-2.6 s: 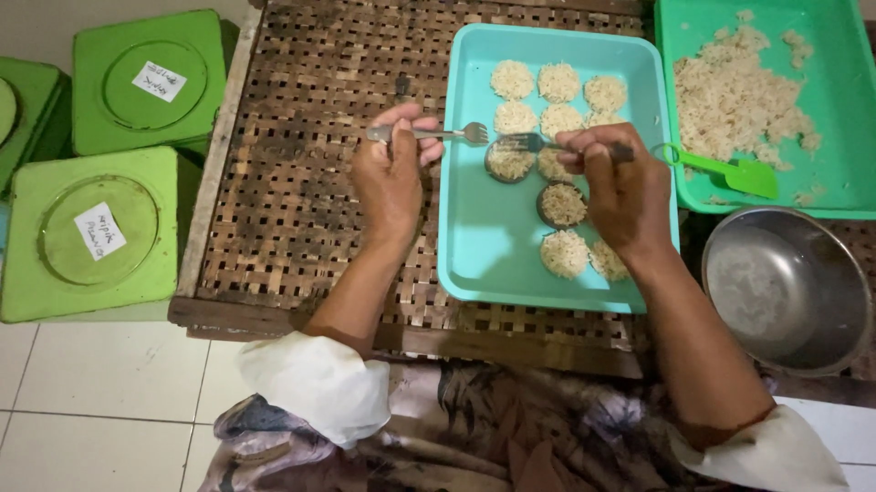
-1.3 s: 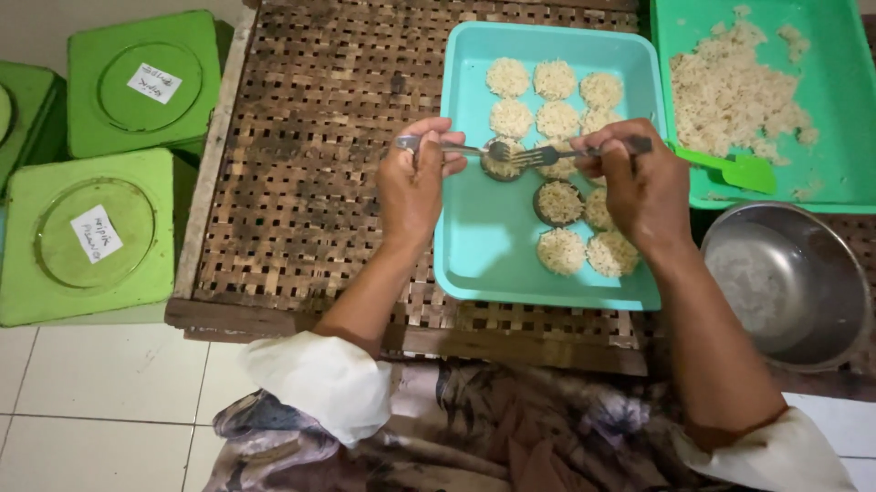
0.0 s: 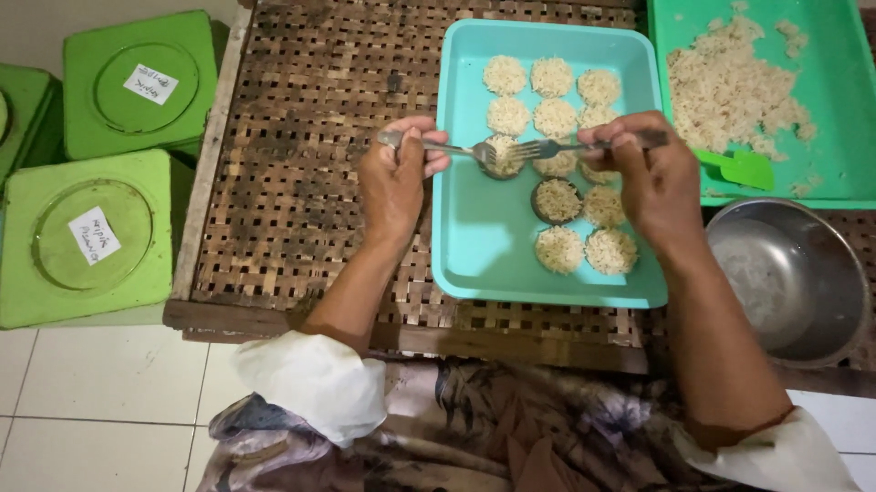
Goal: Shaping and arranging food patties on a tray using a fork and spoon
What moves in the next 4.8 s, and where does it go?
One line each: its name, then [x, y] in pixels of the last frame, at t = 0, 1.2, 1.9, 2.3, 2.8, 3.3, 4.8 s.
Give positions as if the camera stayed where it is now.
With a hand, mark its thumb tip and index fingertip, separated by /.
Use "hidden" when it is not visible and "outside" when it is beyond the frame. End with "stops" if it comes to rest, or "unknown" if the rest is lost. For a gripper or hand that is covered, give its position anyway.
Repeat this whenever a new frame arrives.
small silver fork: [438, 146] [438, 143] [440, 141] [447, 145] [472, 150] stops
larger dark metal fork: [586, 145] [573, 142] [563, 146] [719, 94] outside [862, 122] [863, 123]
left hand: [408, 131]/[424, 121] [413, 128]/[430, 117] [414, 126]/[427, 117] [425, 140]/[439, 127] [452, 143]/[461, 128] stops
right hand: [625, 129]/[605, 132] [599, 136]/[581, 141] [591, 140]/[565, 154] [774, 81]/[735, 91] outside outside outside

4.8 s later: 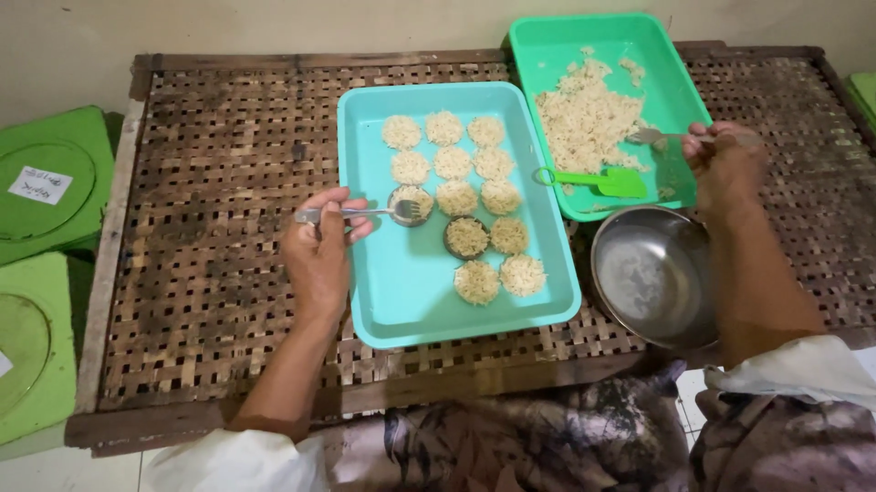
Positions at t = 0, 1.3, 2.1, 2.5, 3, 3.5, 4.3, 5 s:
small silver fork: [359, 212] [357, 214] [399, 236] [397, 235] [404, 231] [399, 236] stops
larger dark metal fork: [688, 138] [622, 167] [504, 224] [504, 228] [545, 216] [522, 224] [533, 226] [524, 228]
left hand: [336, 207]/[345, 192] [324, 211]/[318, 181] [377, 226]/[398, 219] [375, 223]/[394, 217] [369, 220]/[387, 212] [367, 223]/[386, 218] stops
right hand: [716, 138]/[719, 124] [661, 153]/[654, 148] [529, 209]/[514, 211] [536, 213]/[520, 214] [577, 205]/[557, 205] [550, 212]/[537, 215] [558, 212]/[545, 216] [552, 215]/[538, 215]

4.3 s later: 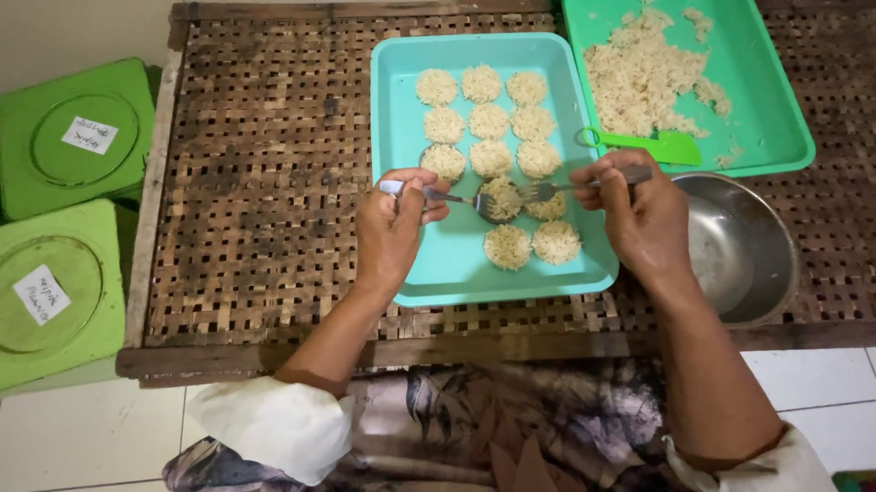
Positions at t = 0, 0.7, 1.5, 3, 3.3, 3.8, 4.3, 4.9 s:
small silver fork: [441, 195] [437, 191] [430, 188] [425, 179] [430, 183] [438, 185] [439, 184] [445, 180]
larger dark metal fork: [583, 184] [574, 186] [564, 191] [575, 171] [564, 175] [563, 177] [556, 185] [799, 87]
left hand: [414, 180]/[433, 176] [411, 177]/[430, 173] [404, 176]/[423, 173] [397, 165]/[416, 158] [406, 172]/[425, 167] [415, 172]/[431, 169] [415, 172]/[433, 166] [422, 174]/[435, 166]
right hand: [613, 170]/[598, 173] [606, 172]/[589, 173] [592, 180]/[569, 180] [610, 160]/[589, 161] [593, 163]/[576, 165] [591, 173]/[569, 171] [583, 179]/[562, 179] [839, 78]/[833, 71]

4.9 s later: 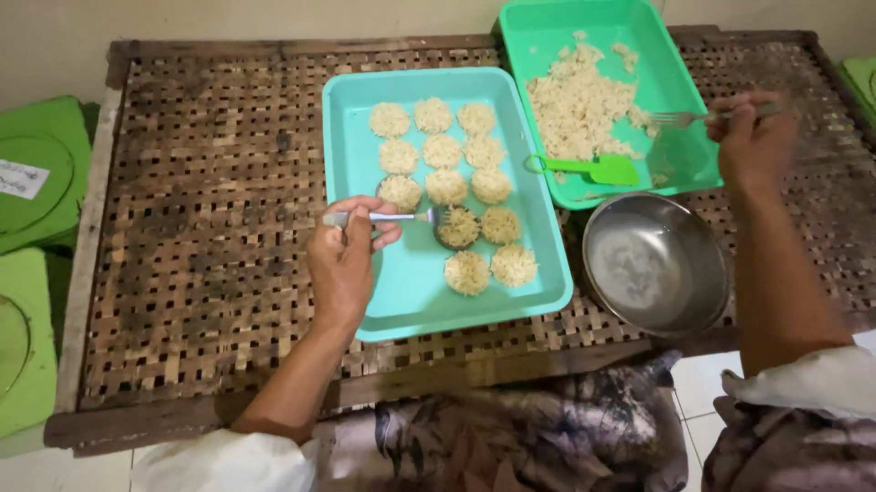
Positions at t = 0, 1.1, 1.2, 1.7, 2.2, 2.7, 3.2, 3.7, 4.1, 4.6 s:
small silver fork: [389, 217] [387, 221] [387, 221] [389, 221] [389, 221] [380, 216] [356, 212] [385, 222] [364, 214] [365, 219]
larger dark metal fork: [712, 116] [700, 111] [702, 111] [692, 124] [679, 131] [683, 109] [520, 190] [514, 209] [525, 218] [503, 214]
left hand: [365, 213]/[378, 203] [366, 215]/[379, 208] [366, 216]/[380, 209] [369, 214]/[382, 208] [369, 215]/[384, 205] [359, 209]/[373, 198] [327, 203]/[346, 194] [357, 210]/[376, 201] [327, 202]/[349, 193] [336, 208]/[355, 201]
right hand: [744, 108]/[738, 102] [737, 120]/[746, 97] [738, 123]/[748, 99] [720, 120]/[722, 111] [721, 129]/[717, 124] [738, 108]/[731, 102] [553, 172]/[539, 173] [539, 200]/[516, 203] [553, 205]/[532, 207] [525, 196]/[508, 205]

